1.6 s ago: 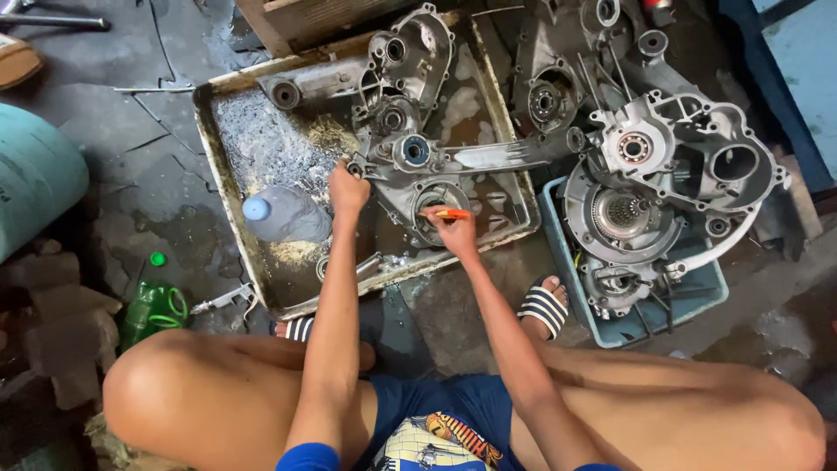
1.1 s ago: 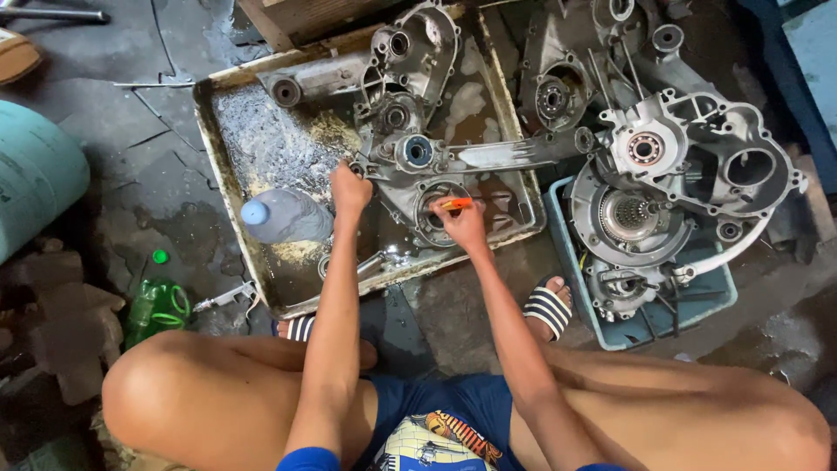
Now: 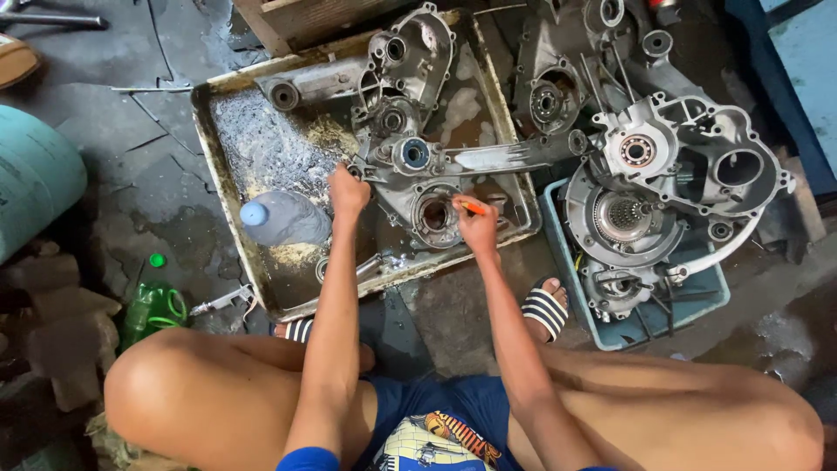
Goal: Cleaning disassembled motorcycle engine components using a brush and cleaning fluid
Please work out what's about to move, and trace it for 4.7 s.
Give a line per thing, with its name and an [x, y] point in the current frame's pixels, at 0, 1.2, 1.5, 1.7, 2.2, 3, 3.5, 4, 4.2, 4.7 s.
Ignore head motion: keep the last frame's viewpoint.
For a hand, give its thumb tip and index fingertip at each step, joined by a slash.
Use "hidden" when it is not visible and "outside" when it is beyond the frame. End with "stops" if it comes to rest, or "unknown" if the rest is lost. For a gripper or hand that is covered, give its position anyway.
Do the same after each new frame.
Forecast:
orange-handled brush: [472, 205] [464, 221] [468, 220] [460, 230] [395, 284] [410, 291] stops
left hand: [355, 182]/[351, 170] [359, 180]/[352, 168] [360, 181]/[351, 169] [359, 178]/[351, 165] [378, 211]/[375, 225] [378, 236]/[382, 243] [387, 208]/[362, 208] [405, 188]/[368, 190] [408, 190]/[373, 197] [415, 191]/[385, 204]
right hand: [452, 202]/[451, 203] [449, 233]/[449, 230] [450, 224]/[456, 224] [448, 233]/[451, 235] [401, 278]/[391, 273] [417, 279]/[407, 273] [509, 179]/[503, 180] [490, 183]/[477, 142] [482, 184]/[470, 137] [488, 181]/[499, 163]

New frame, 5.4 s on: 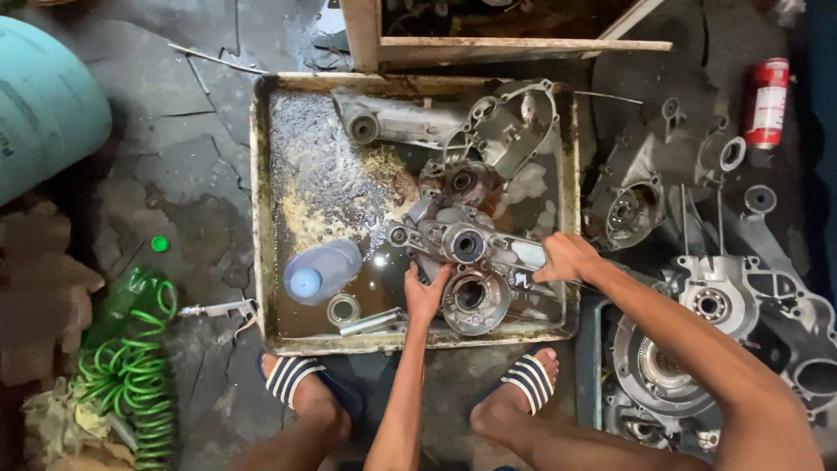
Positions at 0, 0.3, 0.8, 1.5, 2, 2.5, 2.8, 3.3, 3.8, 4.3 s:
clear plastic bottle with blue cap: [322, 271] [322, 271] [322, 271] [322, 271] [321, 265] [311, 259] [525, 218] [603, 184] [581, 193] [581, 193]
left hand: [450, 268]/[415, 265] [445, 268]/[412, 264] [450, 271]/[413, 264] [388, 282]/[359, 296] [353, 269]/[289, 266] [325, 281]/[288, 259] [496, 275]/[471, 187] [575, 193]/[578, 159] [547, 200]/[534, 175] [449, 282]/[402, 266]
right hand: [533, 282]/[553, 264] [525, 287]/[550, 270] [523, 286]/[541, 268] [524, 213]/[528, 171] [328, 298]/[313, 232] [326, 292]/[336, 235] [505, 250]/[581, 237] [601, 200]/[642, 183] [573, 234]/[605, 229] [546, 278]/[544, 247]

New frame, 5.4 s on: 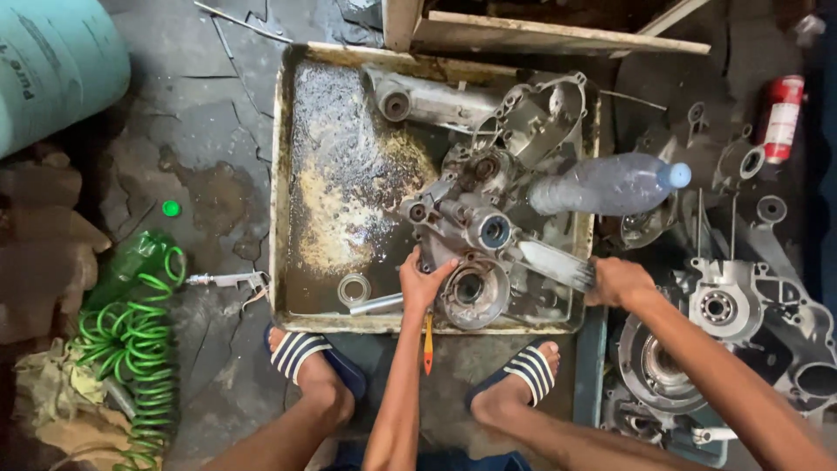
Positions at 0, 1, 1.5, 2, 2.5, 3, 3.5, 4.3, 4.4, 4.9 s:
long-armed crankcase half with blue seal: [484, 246] [419, 235] [373, 166] [359, 148] [360, 135] [358, 139] [356, 134] [350, 137] [352, 136] [343, 134]
left hand: [453, 262]/[418, 248] [387, 245]/[364, 229] [333, 180]/[316, 168] [315, 145]/[298, 141] [319, 140]/[291, 140] [306, 137]/[284, 140] [315, 137]/[287, 137] [297, 137]/[289, 144] [297, 139]/[284, 138] [345, 202]/[324, 184]
right hand: [588, 299]/[592, 267] [530, 293]/[542, 244] [464, 256]/[484, 233] [422, 266]/[451, 248] [450, 235]/[471, 209] [453, 220]/[482, 187] [466, 215]/[487, 191] [459, 206]/[488, 181] [457, 207]/[487, 179] [463, 216]/[493, 181]

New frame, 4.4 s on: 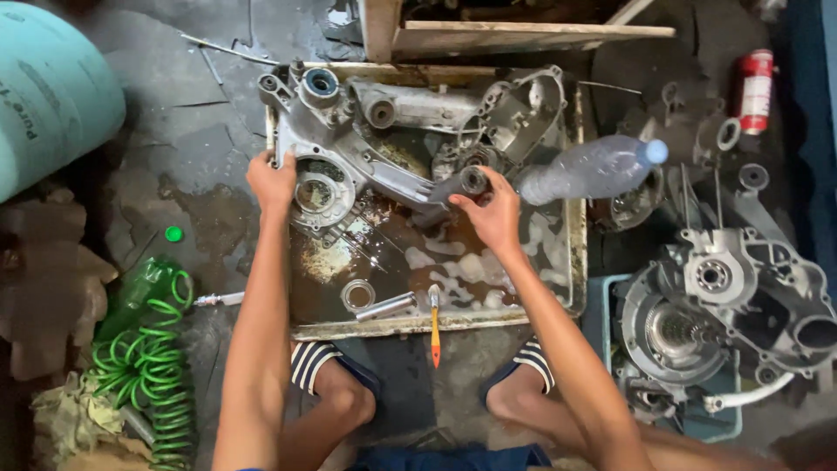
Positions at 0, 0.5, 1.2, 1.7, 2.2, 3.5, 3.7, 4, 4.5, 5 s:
oblong grey metal cover with spout: [794, 327] [794, 327] [794, 327] [794, 327] [787, 327] [817, 346] [803, 350] [755, 338] [636, 337] [619, 331]
left hand: [289, 152]/[276, 151] [341, 204]/[319, 188] [472, 270]/[470, 262] [598, 307]/[602, 297] [777, 329]/[814, 309] [762, 311]/[755, 294] [734, 315]/[730, 303] [684, 305]/[674, 285] [602, 281]/[602, 284] [573, 274]/[577, 268]
right hand: [449, 200]/[475, 169] [456, 208]/[482, 171] [694, 293]/[723, 246] outside [743, 335]/[805, 337] outside [836, 378]/[830, 386] [786, 372]/[786, 374] [672, 399]/[655, 381] [679, 410]/[646, 382]

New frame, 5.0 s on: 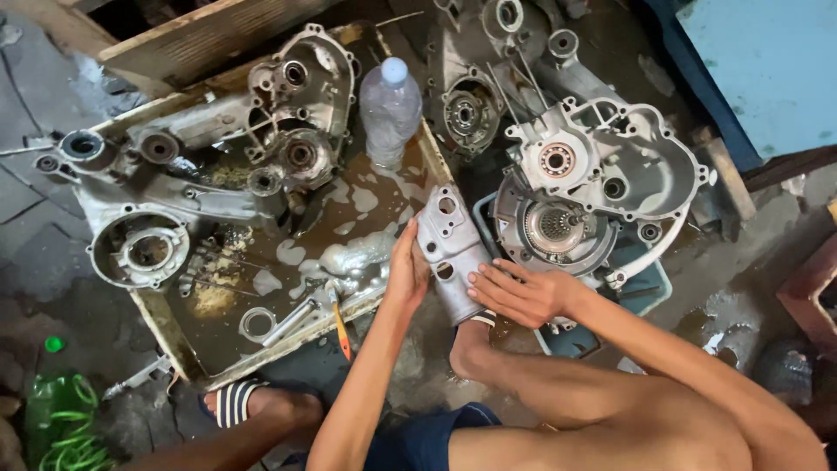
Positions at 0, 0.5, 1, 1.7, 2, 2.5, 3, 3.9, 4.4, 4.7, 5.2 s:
oblong grey metal cover with spout: [454, 253] [430, 244] [376, 239] [352, 241] [345, 241] [340, 244] stops
left hand: [416, 214]/[427, 206] [388, 264]/[411, 277] [345, 265]/[343, 261] [320, 260]/[318, 253] [313, 264]/[315, 255] [311, 260]/[303, 256] [340, 261]/[320, 252] [544, 245]/[548, 225] [573, 225]/[566, 208] [561, 230]/[544, 202] [575, 233]/[561, 210]
right hand: [501, 307]/[473, 293] [448, 260]/[455, 223] [406, 215]/[413, 213] [380, 232]/[391, 243] [371, 232]/[383, 240] [370, 239]/[388, 235] [446, 200]/[456, 191] [583, 276]/[587, 273] [553, 238]/[581, 207] [549, 233]/[567, 223] [573, 230]/[583, 213]

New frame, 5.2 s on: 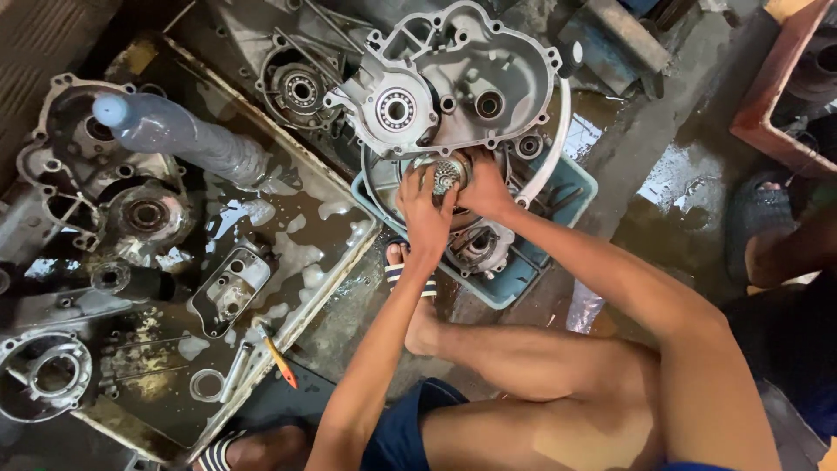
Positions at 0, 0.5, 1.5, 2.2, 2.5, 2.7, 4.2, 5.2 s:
stepped steel gear cluster: [446, 177] [449, 183] [452, 180] [459, 187] [461, 190] [464, 196] [309, 306] [303, 301]
left hand: [454, 183]/[432, 164] [462, 191]/[438, 166] [453, 185]/[445, 167] [456, 180]/[449, 168] [463, 185]/[451, 177] [462, 198]/[446, 186] [285, 321]/[285, 309] [261, 323]/[277, 309]
right hand: [448, 182]/[456, 158] [443, 186]/[466, 181] [448, 194]/[451, 151] [444, 183]/[463, 160] [462, 186]/[463, 171] [465, 185]/[461, 160] [306, 306]/[316, 276] [309, 325]/[307, 315]

